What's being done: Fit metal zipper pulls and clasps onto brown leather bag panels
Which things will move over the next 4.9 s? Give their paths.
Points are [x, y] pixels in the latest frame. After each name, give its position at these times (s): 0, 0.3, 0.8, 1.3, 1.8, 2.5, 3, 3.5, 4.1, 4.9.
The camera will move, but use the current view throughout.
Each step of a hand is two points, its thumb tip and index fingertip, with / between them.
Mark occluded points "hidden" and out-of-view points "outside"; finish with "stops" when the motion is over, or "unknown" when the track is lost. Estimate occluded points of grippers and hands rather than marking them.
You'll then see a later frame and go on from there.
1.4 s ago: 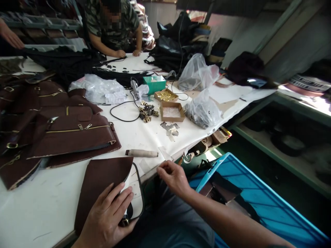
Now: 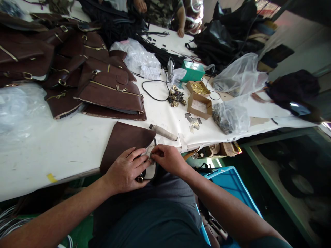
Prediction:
brown leather bag panel: [127, 147] [127, 146] [127, 145] [127, 144] [126, 144] [127, 145] [128, 149] [159, 203] [163, 187] [157, 176]
hand tool with wrapped handle: [163, 132] [163, 132] [160, 131] [166, 141] [159, 143] [165, 150] [161, 168] [169, 167] [157, 143] [154, 145]
small metal backing plate: [151, 157] [150, 157] [151, 157] [152, 157] [149, 159] [150, 161] [152, 161] hidden hidden [141, 161]
left hand: [149, 177]/[152, 162] [148, 178]/[151, 162] [149, 177]/[152, 162] [149, 176]/[151, 161] [149, 175]/[150, 161] [148, 176]/[149, 162] [149, 177]/[151, 165] [159, 185]/[156, 167] [159, 173]/[156, 180] [149, 161]/[151, 166]
right hand: [153, 156]/[151, 156] [152, 156]/[148, 156] [161, 136]/[159, 128] [166, 127]/[165, 133] [154, 127]/[159, 138] [150, 146]/[157, 155] [152, 169]/[156, 172] [178, 179]/[172, 184] [148, 146]/[153, 158] [151, 126]/[151, 139]

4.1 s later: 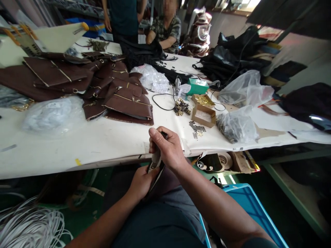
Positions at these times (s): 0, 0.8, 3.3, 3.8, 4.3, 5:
brown leather bag panel: [163, 179] [159, 170] hidden hidden [147, 165] [146, 164]
hand tool with wrapped handle: [160, 140] [157, 142] [168, 125] stops
small metal backing plate: hidden [146, 156] hidden hidden [156, 150] hidden
small piece of tape: hidden hidden [209, 159] [209, 158] [210, 155] [156, 151]
left hand: [160, 166]/[158, 174] [153, 156]/[154, 162] unknown
right hand: [151, 130]/[155, 144] [156, 124]/[156, 135] [212, 157]/[211, 157] [213, 156]/[207, 160] [212, 157]/[209, 162] [160, 152]/[162, 154]

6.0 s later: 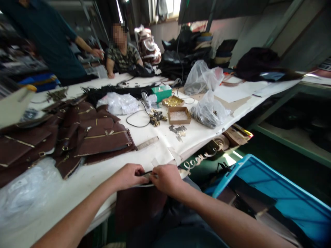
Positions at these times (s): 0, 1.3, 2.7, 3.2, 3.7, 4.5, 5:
brown leather bag panel: [141, 203] [146, 193] [163, 216] [210, 184] [233, 196] hidden hidden
brown leather bag panel: [102, 138] [102, 138] [102, 138] [102, 138] [102, 138] [99, 138] [110, 181]
gold metal clasp: hidden hidden hidden hidden hidden [158, 121] [140, 156]
left hand: [147, 180]/[144, 178] [151, 177]/[150, 178] [157, 188]/[159, 182] [138, 155]/[137, 152] [103, 147]/[107, 151] [101, 147]/[100, 153] [118, 200]/[121, 205]
right hand: [152, 176]/[155, 177] [153, 169]/[156, 174] [180, 219]/[175, 191] [231, 177]/[225, 172] [230, 174]/[230, 174] [155, 125]/[157, 122] [141, 159]/[143, 149]

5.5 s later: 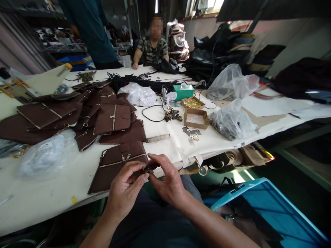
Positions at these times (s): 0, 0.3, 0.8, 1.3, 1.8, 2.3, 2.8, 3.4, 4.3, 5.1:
gold metal clasp: [148, 169] [144, 170] [143, 176] [148, 177] [148, 178] [151, 183] [146, 178] [128, 172] [132, 173] [142, 169]
left hand: [146, 175]/[145, 166] [141, 174]/[140, 167] [143, 182]/[144, 179] [147, 182]/[148, 180] [149, 185]/[143, 182] [149, 188]/[146, 187] [143, 183]/[139, 180] [121, 167]/[129, 171] [128, 169]/[127, 173] [135, 166]/[136, 172]
right hand: [150, 172]/[147, 155] [147, 176]/[145, 160] [145, 177]/[143, 175] [150, 172]/[147, 174] [151, 176]/[147, 172] [153, 176]/[150, 176] [144, 185]/[150, 181] [130, 182]/[133, 169] [135, 181]/[137, 171] [147, 175]/[146, 173]

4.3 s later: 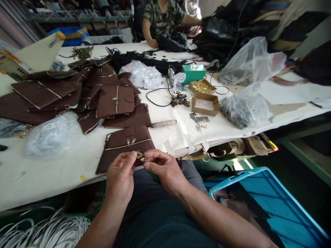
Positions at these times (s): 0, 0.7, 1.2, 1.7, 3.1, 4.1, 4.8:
brown leather bag panel: [126, 147] [126, 147] [126, 147] [126, 147] [122, 157] [132, 166] [133, 181]
gold metal clasp: [141, 157] [151, 153] [158, 152] [145, 153] [135, 139] [141, 155] [145, 158]
left hand: [136, 153]/[134, 157] [143, 151]/[144, 157] unknown
right hand: [145, 165]/[146, 155] [157, 159]/[155, 157] [156, 158]/[160, 157] [139, 163]/[149, 160] [134, 139]/[138, 143] [141, 157]/[145, 161] [144, 161]/[150, 163]

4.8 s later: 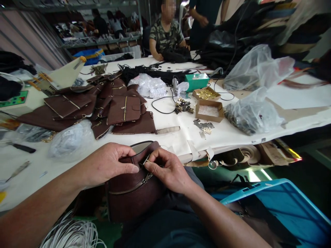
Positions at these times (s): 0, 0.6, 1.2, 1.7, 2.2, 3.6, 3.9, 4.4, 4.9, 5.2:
brown leather bag panel: [136, 183] [141, 174] [149, 158] [145, 158] hidden [139, 163] stops
gold metal clasp: [146, 161] [152, 157] hidden hidden hidden hidden hidden hidden hidden hidden
small metal backing plate: hidden hidden hidden hidden hidden hidden hidden [202, 133] [160, 162] [155, 165]
left hand: [139, 168]/[138, 166] [147, 166]/[148, 166] unknown
right hand: [145, 163]/[151, 166] [151, 160]/[155, 165] [158, 172]/[162, 162] [149, 170]/[158, 165] [133, 166]/[140, 157] [163, 164]/[165, 171] [189, 146]/[189, 146] [200, 137]/[202, 136] [162, 160]/[163, 157] [157, 165]/[157, 164]

